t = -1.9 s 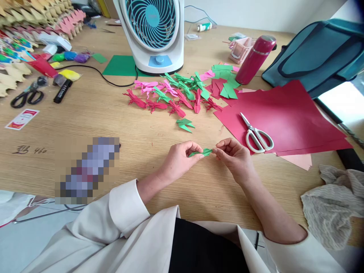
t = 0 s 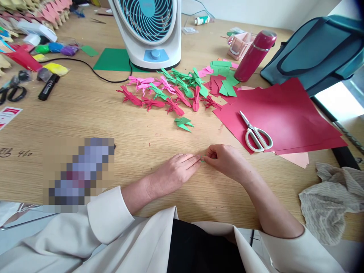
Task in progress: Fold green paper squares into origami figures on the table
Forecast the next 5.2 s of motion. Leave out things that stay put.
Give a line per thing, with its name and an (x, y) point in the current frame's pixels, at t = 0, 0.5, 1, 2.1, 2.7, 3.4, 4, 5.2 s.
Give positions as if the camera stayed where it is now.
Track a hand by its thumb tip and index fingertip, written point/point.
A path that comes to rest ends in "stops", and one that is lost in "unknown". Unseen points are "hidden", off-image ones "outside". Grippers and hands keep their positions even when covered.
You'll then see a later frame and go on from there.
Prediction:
left hand: (193, 169)/(201, 164) (193, 169)/(200, 164) (194, 169)/(201, 163) (194, 170)/(201, 162) (193, 169)/(202, 161) (192, 170)/(202, 161) (193, 170)/(203, 161) (200, 175)/(204, 171)
right hand: (205, 158)/(211, 161) (206, 158)/(210, 161) (207, 161)/(207, 165) (208, 166)/(201, 164) (211, 174)/(201, 166) (211, 174)/(202, 164) (214, 179)/(206, 170) (215, 172)/(206, 171)

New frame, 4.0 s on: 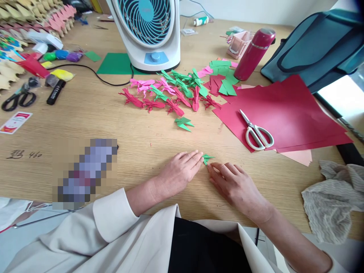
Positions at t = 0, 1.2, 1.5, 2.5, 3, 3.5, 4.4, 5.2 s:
green folded paper figure: (205, 159) (206, 162) (207, 163) (207, 166) (207, 164) (207, 162) (206, 161) (204, 160)
left hand: (194, 169)/(204, 161) (201, 174)/(205, 170) (199, 167)/(205, 162) (202, 159)/(202, 160) (202, 159)/(202, 160) (204, 161)/(202, 163) (200, 165)/(203, 166) (194, 170)/(201, 166)

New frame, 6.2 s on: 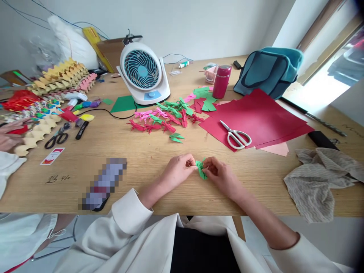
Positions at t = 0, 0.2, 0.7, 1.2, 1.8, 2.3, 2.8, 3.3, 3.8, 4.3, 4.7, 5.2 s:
green folded paper figure: (201, 168) (203, 166) (198, 162) (186, 153) (179, 149) (180, 150) (181, 150) (181, 151) (183, 150) (182, 154) (182, 156) (181, 157)
left hand: (195, 167)/(194, 167) (199, 165)/(196, 164) (201, 165)/(194, 165) (188, 155)/(186, 155) (183, 149)/(179, 153) (186, 151)/(181, 154) (185, 151)/(182, 156) (186, 148)/(183, 151) (185, 147)/(184, 150) (184, 147)/(182, 153) (185, 149)/(185, 154) (184, 149)/(182, 156)
right hand: (204, 170)/(203, 166) (205, 166)/(204, 163) (199, 166)/(203, 166) (186, 158)/(192, 160) (179, 156)/(181, 157) (181, 155)/(186, 159) (181, 156)/(184, 160) (180, 153)/(186, 157) (182, 150)/(188, 155) (183, 150)/(186, 150) (184, 149)/(186, 149) (183, 148)/(183, 149)

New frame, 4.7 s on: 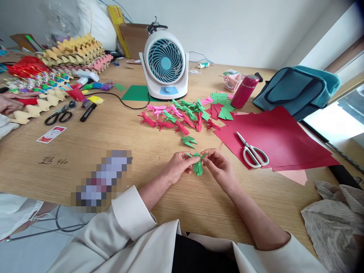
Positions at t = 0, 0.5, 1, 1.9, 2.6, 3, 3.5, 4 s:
right hand: (203, 158)/(203, 157) (203, 157)/(200, 158) (203, 158)/(200, 159) (202, 159)/(203, 160) (203, 159)/(202, 162) (204, 159)/(204, 164) stops

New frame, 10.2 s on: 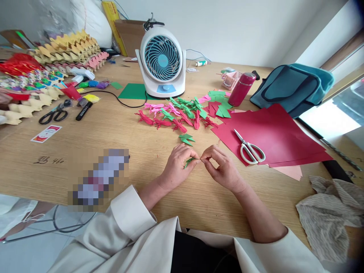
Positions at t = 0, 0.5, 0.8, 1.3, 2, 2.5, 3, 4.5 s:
green folded paper figure: (189, 161) (189, 160) (190, 160) (187, 158) (199, 161) (198, 156) (195, 155) (195, 159)
left hand: (200, 159)/(197, 161) (201, 159)/(197, 161) (200, 158)/(200, 160) (199, 156)/(198, 159) (198, 155)/(207, 156) (201, 157)/(199, 156) (200, 156)/(194, 157) (199, 157)/(198, 158)
right hand: (205, 160)/(202, 162) (203, 158)/(203, 162) (205, 159)/(205, 162) (196, 164)/(195, 162) (199, 163)/(198, 169) (199, 158)/(194, 163) (198, 157)/(200, 158) (200, 159)/(200, 148)

